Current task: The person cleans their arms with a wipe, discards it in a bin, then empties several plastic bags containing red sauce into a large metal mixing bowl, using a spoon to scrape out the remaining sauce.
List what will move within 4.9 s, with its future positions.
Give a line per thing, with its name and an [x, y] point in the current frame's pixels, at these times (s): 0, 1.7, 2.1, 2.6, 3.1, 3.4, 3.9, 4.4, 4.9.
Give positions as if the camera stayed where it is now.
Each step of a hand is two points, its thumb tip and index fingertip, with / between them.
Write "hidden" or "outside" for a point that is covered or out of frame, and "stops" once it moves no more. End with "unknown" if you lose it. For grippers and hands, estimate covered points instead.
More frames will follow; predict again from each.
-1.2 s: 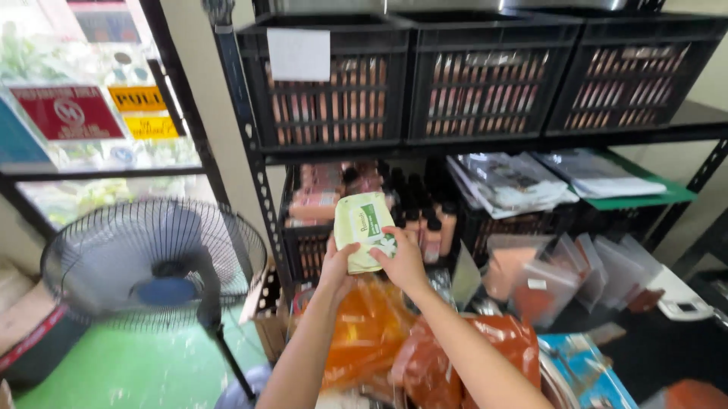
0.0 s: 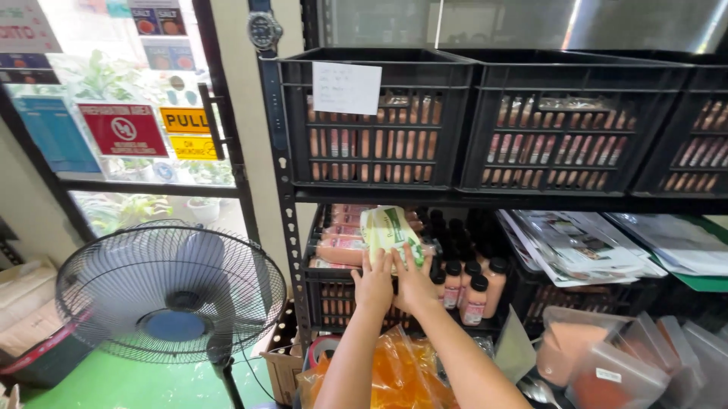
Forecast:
pale green wet wipes pack: [390, 235] [398, 251] stops
left hand: [391, 276]/[391, 256] outside outside outside outside outside outside outside outside
right hand: [398, 298]/[394, 253] outside outside outside outside outside outside outside outside

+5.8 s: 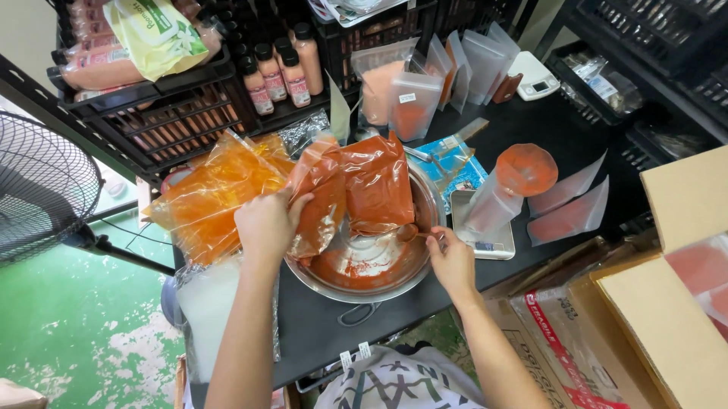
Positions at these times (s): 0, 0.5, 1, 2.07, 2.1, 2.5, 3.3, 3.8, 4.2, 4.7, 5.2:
labelled bag of red powder: [316, 202] [369, 247] [378, 242] [371, 247] [372, 246] [380, 247] [376, 247] [362, 249] [359, 252] stops
metal spoon: [414, 233] [429, 239] [422, 242] [419, 250] [419, 250] [419, 250] [419, 250] hidden hidden hidden hidden
gray-handled scissors: [358, 312] [358, 312] [358, 312] [359, 311] [360, 310] [386, 317] [407, 317] [460, 321] [492, 275] [454, 252] [427, 245]
left hand: [311, 200]/[294, 194] [354, 238]/[356, 223] [370, 234]/[370, 223] [370, 217]/[364, 216] [374, 218]/[365, 214] [396, 223]/[378, 220] [392, 232]/[379, 219] [375, 219]/[374, 220] [388, 236]/[384, 218] [397, 236]/[398, 234] [396, 239]/[397, 235]
right hand: [431, 239]/[433, 234] [438, 245]/[434, 237] [439, 252]/[437, 244] [360, 330]/[345, 302] [364, 331]/[349, 303] [387, 333]/[390, 336] [407, 314]/[420, 313] [457, 347]/[466, 319] [479, 324]/[506, 269] [458, 298]/[472, 234] [435, 285]/[443, 228]

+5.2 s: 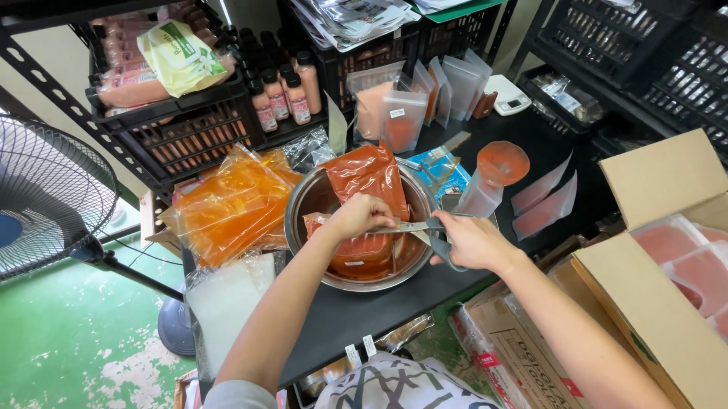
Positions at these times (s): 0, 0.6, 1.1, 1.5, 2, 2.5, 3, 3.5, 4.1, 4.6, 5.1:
gray-handled scissors: [422, 229] [388, 222] [394, 223] [387, 223] [382, 222] [348, 222] [412, 216] [453, 259] [339, 311] [336, 307] [356, 302]
clear plastic bag-top strip: hidden hidden hidden hidden [361, 205] [356, 196] [390, 142] [438, 139] [421, 141] stops
left hand: [394, 227]/[394, 223] [380, 214]/[381, 207] [326, 225]/[331, 200] [331, 220]/[338, 197] [318, 218]/[317, 216] [315, 215]/[318, 213] [352, 174]/[354, 164] [436, 154]/[416, 135] [306, 175]/[302, 164] [308, 237]/[301, 223] [344, 255]/[304, 230]
right hand: [432, 266]/[436, 216] [396, 255]/[400, 206] [409, 253]/[411, 212] [401, 258]/[403, 213] [394, 259]/[395, 221] [361, 256]/[364, 214] [410, 252]/[422, 222] [444, 281]/[455, 264] [363, 332]/[348, 302] [363, 329]/[349, 300] [384, 267]/[398, 259]

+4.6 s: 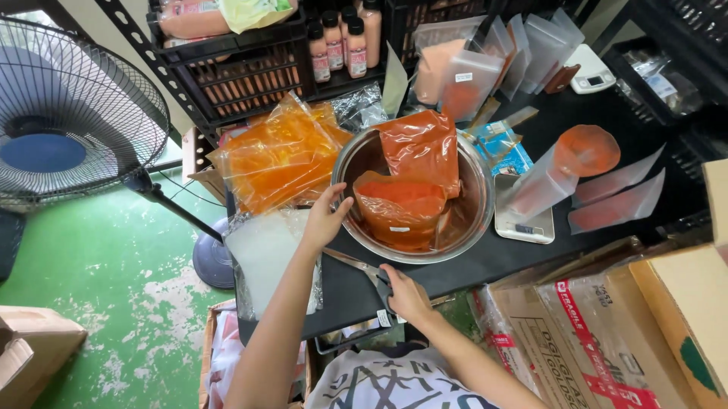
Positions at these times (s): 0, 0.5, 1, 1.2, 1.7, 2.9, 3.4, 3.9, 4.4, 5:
metal spoon: hidden hidden [475, 206] [477, 188] [431, 202] [429, 196] [446, 208] [418, 195] [424, 197] [430, 198]
gray-handled scissors: [370, 272] [393, 271] stops
left hand: [352, 200]/[346, 184] [387, 223]/[349, 191] [395, 241]/[366, 199] [400, 244]/[369, 205] [391, 182]/[389, 173] [372, 169]/[369, 182] [364, 168]/[380, 179] [358, 185]/[372, 187] [363, 185]/[376, 184] [364, 188]/[378, 184]
right hand: [393, 297]/[383, 266] [425, 241]/[440, 235] [485, 207]/[482, 202] [536, 192]/[528, 190] [506, 209]/[488, 199] [472, 225]/[462, 222] [464, 221]/[456, 218] [465, 200]/[453, 200] [452, 191]/[440, 195] [448, 178]/[440, 186]

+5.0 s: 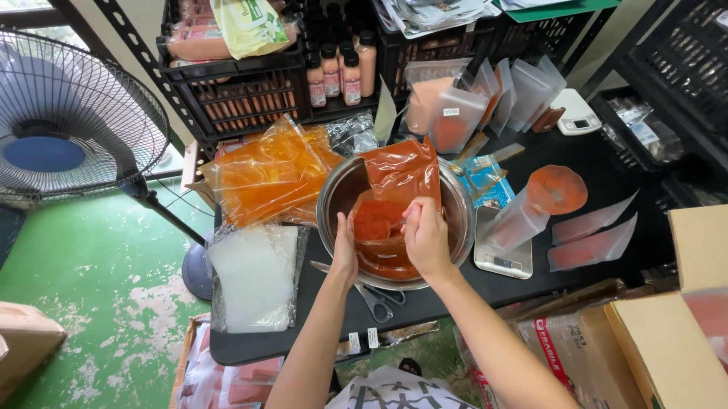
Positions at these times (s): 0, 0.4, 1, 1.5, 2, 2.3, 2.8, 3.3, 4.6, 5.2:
metal spoon: [399, 223] [404, 211] [405, 213] [398, 222] [406, 214] [402, 216] [402, 205] [399, 211] [417, 211] [402, 210]
left hand: [337, 208]/[355, 206] [335, 207]/[354, 205] [339, 206]/[357, 203] [341, 204]/[358, 200] [340, 207]/[356, 202] [338, 207]/[352, 203] [335, 214]/[345, 207] [342, 215]/[349, 208] [358, 248]/[349, 217] [393, 254]/[351, 219]
right hand: [417, 204]/[410, 211] [417, 200]/[412, 205] [437, 194]/[426, 203] [417, 204]/[409, 211] [420, 205]/[412, 206] [412, 208]/[408, 212] [412, 202]/[408, 203] [414, 200]/[420, 194] [448, 194]/[451, 195] [407, 206]/[410, 206]

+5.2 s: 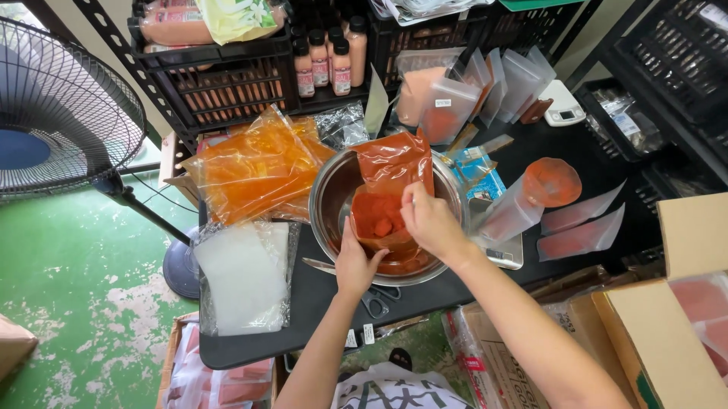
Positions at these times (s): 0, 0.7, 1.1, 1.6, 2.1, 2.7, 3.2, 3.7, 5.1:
metal spoon: [399, 206] [387, 200] [386, 198] [385, 195] [384, 193] [383, 212] [391, 196] [382, 207] [388, 218]
right hand: [404, 202]/[407, 202] [412, 185]/[417, 189] [409, 181]/[412, 185] [389, 188]/[390, 189] [397, 191]/[385, 186] [395, 207]/[382, 206] [404, 193]/[393, 193] [395, 200]/[388, 197] [407, 207]/[398, 210]

